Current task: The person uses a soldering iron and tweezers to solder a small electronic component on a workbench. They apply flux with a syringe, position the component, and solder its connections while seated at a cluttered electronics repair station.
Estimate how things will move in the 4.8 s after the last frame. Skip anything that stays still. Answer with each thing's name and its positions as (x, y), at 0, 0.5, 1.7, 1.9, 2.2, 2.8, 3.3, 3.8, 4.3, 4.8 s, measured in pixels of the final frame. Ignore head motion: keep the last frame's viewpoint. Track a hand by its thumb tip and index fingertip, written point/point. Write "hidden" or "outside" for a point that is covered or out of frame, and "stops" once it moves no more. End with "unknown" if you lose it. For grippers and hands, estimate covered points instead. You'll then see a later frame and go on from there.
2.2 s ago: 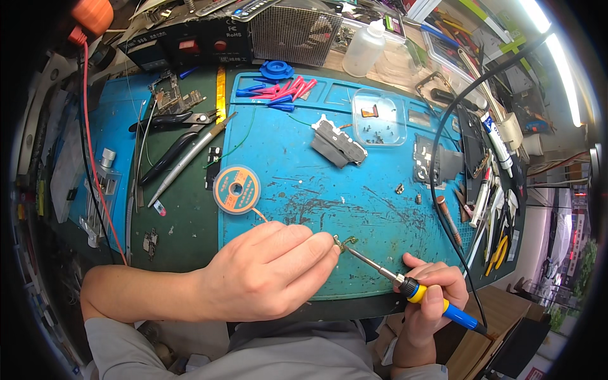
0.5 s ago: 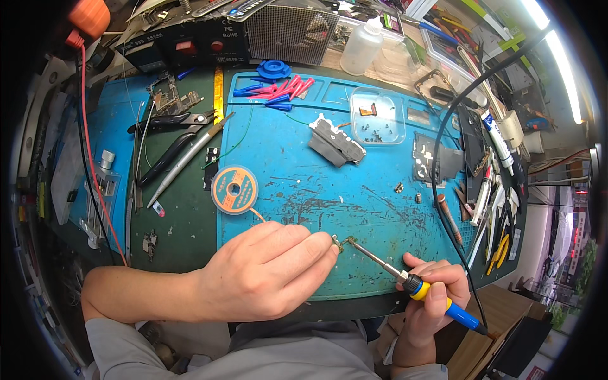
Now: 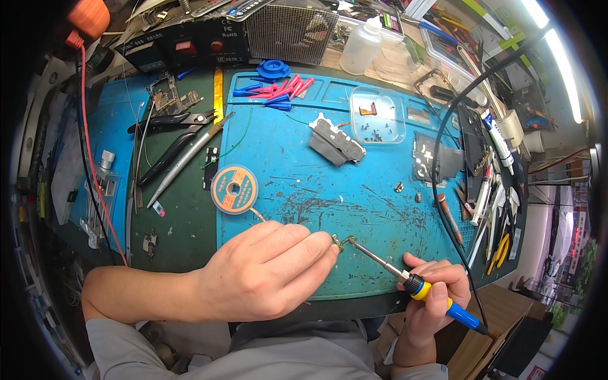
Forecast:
blue and yellow soldering iron: (418, 287) (418, 287) hidden hidden hidden (527, 287) (418, 287) (415, 289) (405, 304) (398, 315)
small circuit board with flex tail: (338, 243) hidden hidden hidden (325, 245) stops
orange desoldering wick spool: (234, 189) (234, 189) (234, 189) (234, 189) (234, 189) (235, 192) (269, 275) (283, 272) (278, 274) (283, 273)

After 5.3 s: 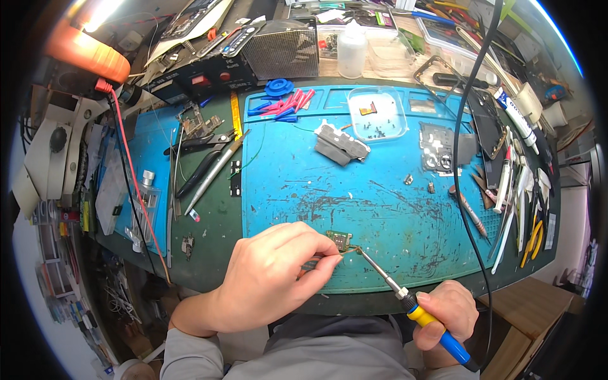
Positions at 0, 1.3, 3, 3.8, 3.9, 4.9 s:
right hand: (416, 324)/(419, 295) (421, 308)/(418, 294) (405, 312)/(414, 298) (414, 316)/(425, 300) (418, 317)/(429, 301) (410, 316)/(419, 297)

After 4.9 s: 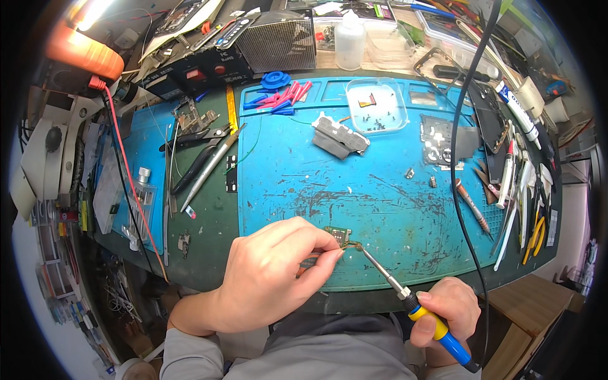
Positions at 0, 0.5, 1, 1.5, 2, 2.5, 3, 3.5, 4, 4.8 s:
blue and yellow soldering iron: (415, 309) (415, 308) (408, 308) (412, 307) (426, 300) (427, 301) (420, 302) stops
orange desoldering wick spool: (304, 267) (304, 267) (303, 267) (302, 267) (252, 230) (243, 223) stops
right hand: (411, 314)/(420, 295) (411, 313)/(418, 295) (409, 308)/(413, 296) (408, 312)/(416, 295) (418, 307)/(433, 288) (422, 306)/(432, 288) (416, 305)/(424, 289) (414, 305)/(422, 286) (413, 306)/(423, 287) (414, 310)/(424, 287)

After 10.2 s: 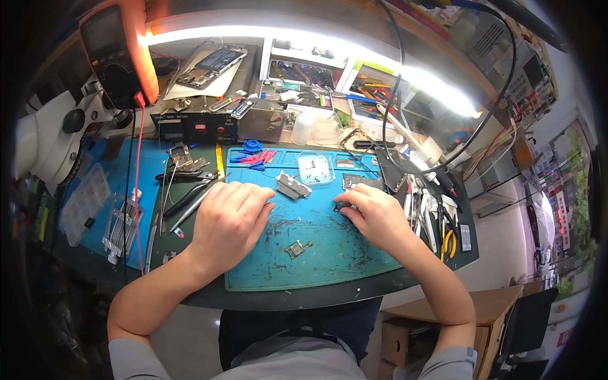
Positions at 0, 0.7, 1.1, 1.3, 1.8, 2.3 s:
small circuit board with flex tail: (296, 250) (296, 250) (296, 250) (295, 248) (300, 219) (296, 212)
tiny metal connector: (337, 208) (277, 217) (270, 210) (262, 198) (264, 204) (280, 228)
left hand: (265, 207)/(268, 197) (280, 226)/(286, 203) (266, 215)/(271, 196) (258, 200)/(263, 186) (260, 208)/(264, 195) (271, 230)/(277, 223)
right hand: (344, 211)/(343, 205) (282, 220)/(284, 215) (288, 229)/(285, 220) (289, 259)/(292, 244) (291, 229)/(292, 220) (296, 217)/(287, 208)

